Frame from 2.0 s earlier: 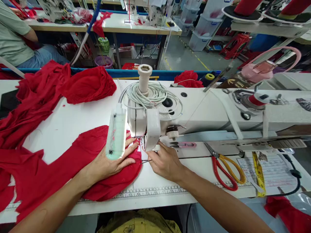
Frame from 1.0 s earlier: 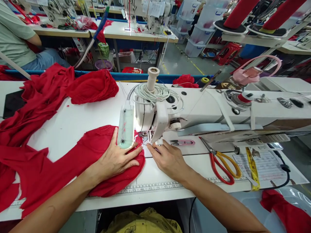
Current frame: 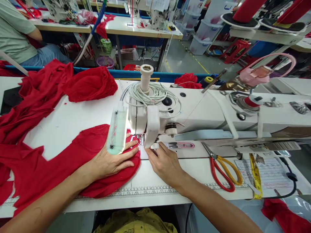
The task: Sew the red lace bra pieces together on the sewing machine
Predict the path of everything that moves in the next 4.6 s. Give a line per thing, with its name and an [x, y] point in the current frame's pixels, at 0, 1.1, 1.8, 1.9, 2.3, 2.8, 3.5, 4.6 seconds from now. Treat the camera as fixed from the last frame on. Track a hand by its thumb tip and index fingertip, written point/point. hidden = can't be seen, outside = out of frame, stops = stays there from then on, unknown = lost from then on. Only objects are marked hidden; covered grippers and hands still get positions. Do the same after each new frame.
red lace bra: [103, 160] [99, 154] [100, 153] [99, 153] [98, 153] [97, 152] [98, 153] [99, 147]
left hand: [131, 162]/[138, 149] [130, 157]/[136, 144] [129, 156]/[137, 143] [130, 157]/[137, 143] [128, 156]/[136, 143] [129, 155]/[138, 144] [131, 155]/[138, 143] [128, 149]/[135, 140]
right hand: [151, 150]/[145, 147] [152, 150]/[149, 154] [153, 148]/[148, 148] [154, 148]/[147, 147] [152, 152]/[147, 153] [147, 152]/[143, 143] [148, 153]/[143, 146] [164, 159]/[157, 149]

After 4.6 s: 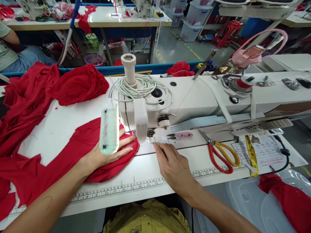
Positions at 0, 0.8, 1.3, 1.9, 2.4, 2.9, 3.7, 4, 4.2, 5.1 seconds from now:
red lace bra: [97, 149] [83, 183] outside [135, 193] [135, 177] [137, 170] [133, 165] [134, 162] stops
left hand: [127, 146]/[133, 136] [116, 200]/[124, 197] unknown
right hand: [163, 152]/[155, 143] [126, 180]/[113, 181] outside [190, 204]/[183, 190] [148, 181]/[143, 171] [139, 180]/[140, 162] [138, 167]/[135, 156] [138, 172]/[136, 153] [138, 174]/[136, 152] [141, 179]/[136, 152]

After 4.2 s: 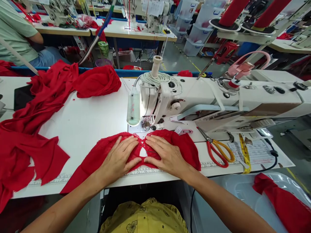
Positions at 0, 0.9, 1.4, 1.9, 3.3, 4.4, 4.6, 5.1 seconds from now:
right hand: [145, 159]/[144, 141] [148, 164]/[144, 141] [147, 164]/[144, 140] [147, 160]/[146, 140] [150, 159]/[147, 145] [147, 134]/[145, 132] [148, 136]/[146, 133] [148, 137]/[146, 136]

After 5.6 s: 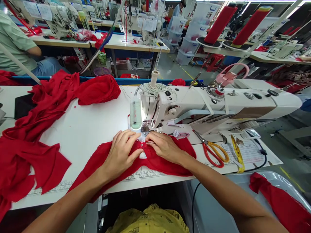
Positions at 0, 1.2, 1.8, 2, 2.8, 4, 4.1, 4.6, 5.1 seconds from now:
left hand: [141, 149]/[142, 138] [142, 142]/[142, 134] [141, 142]/[143, 133] [140, 141]/[143, 133] [145, 145]/[143, 147] [147, 150]/[144, 151] [146, 151]/[143, 151] [147, 148]/[142, 152] [137, 145]/[140, 144]
right hand: [149, 141]/[146, 143] [151, 138]/[144, 136] [147, 141]/[147, 145] [148, 139]/[147, 143] [149, 140]/[147, 142] [150, 143]/[150, 146] stops

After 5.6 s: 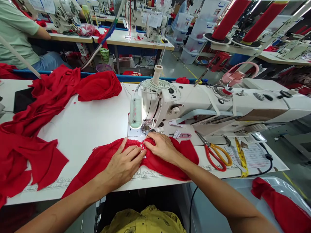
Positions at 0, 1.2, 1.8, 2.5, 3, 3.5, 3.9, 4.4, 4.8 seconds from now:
red lace bra: [143, 156] [143, 154] [146, 164] [137, 200] [127, 205] [121, 208] [124, 205] [116, 203] [35, 144]
thin metal awl: [145, 134] [148, 134] hidden hidden hidden [141, 162] [144, 159] [141, 161] [142, 158]
left hand: [140, 160]/[146, 152] [139, 160]/[148, 152] [130, 144]/[134, 148] [116, 162]/[119, 163] [118, 170]/[121, 171] [121, 175]/[118, 182] [127, 170]/[127, 171] [120, 166]/[118, 172] [55, 77]/[60, 75]
right hand: [146, 141]/[149, 144] [147, 139]/[146, 138] [156, 196]/[148, 185] [140, 166]/[131, 166] [133, 168]/[129, 172] [129, 177]/[134, 180] [131, 172]/[137, 176] [125, 175]/[129, 177] [113, 145]/[109, 145]

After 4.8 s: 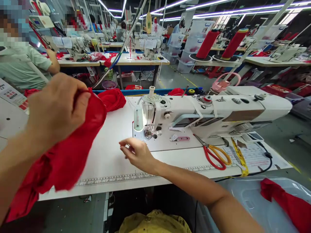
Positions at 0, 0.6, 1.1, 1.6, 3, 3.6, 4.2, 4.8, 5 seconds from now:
red lace bra: [75, 142] [117, 135] [116, 134] [117, 128] [117, 129] [117, 128] [116, 129] stops
thin metal awl: [146, 157] [147, 156] [149, 157] [151, 151] [148, 140] [148, 141] [149, 148] [149, 152] [147, 151]
left hand: [91, 100]/[89, 98] [142, 152]/[143, 153] [141, 154]/[145, 145] [145, 146]/[146, 141] [140, 139]/[141, 140] [142, 141]/[146, 139] [142, 142]/[147, 141] [138, 146]/[146, 143] [139, 147]/[147, 142]
right hand: [122, 147]/[119, 147] [150, 151]/[145, 151] [149, 149]/[146, 149] [153, 144]/[150, 144] [149, 137]/[147, 139] [149, 138]/[147, 138] [152, 142]/[149, 144] [151, 147]/[146, 143] [151, 146]/[146, 140]

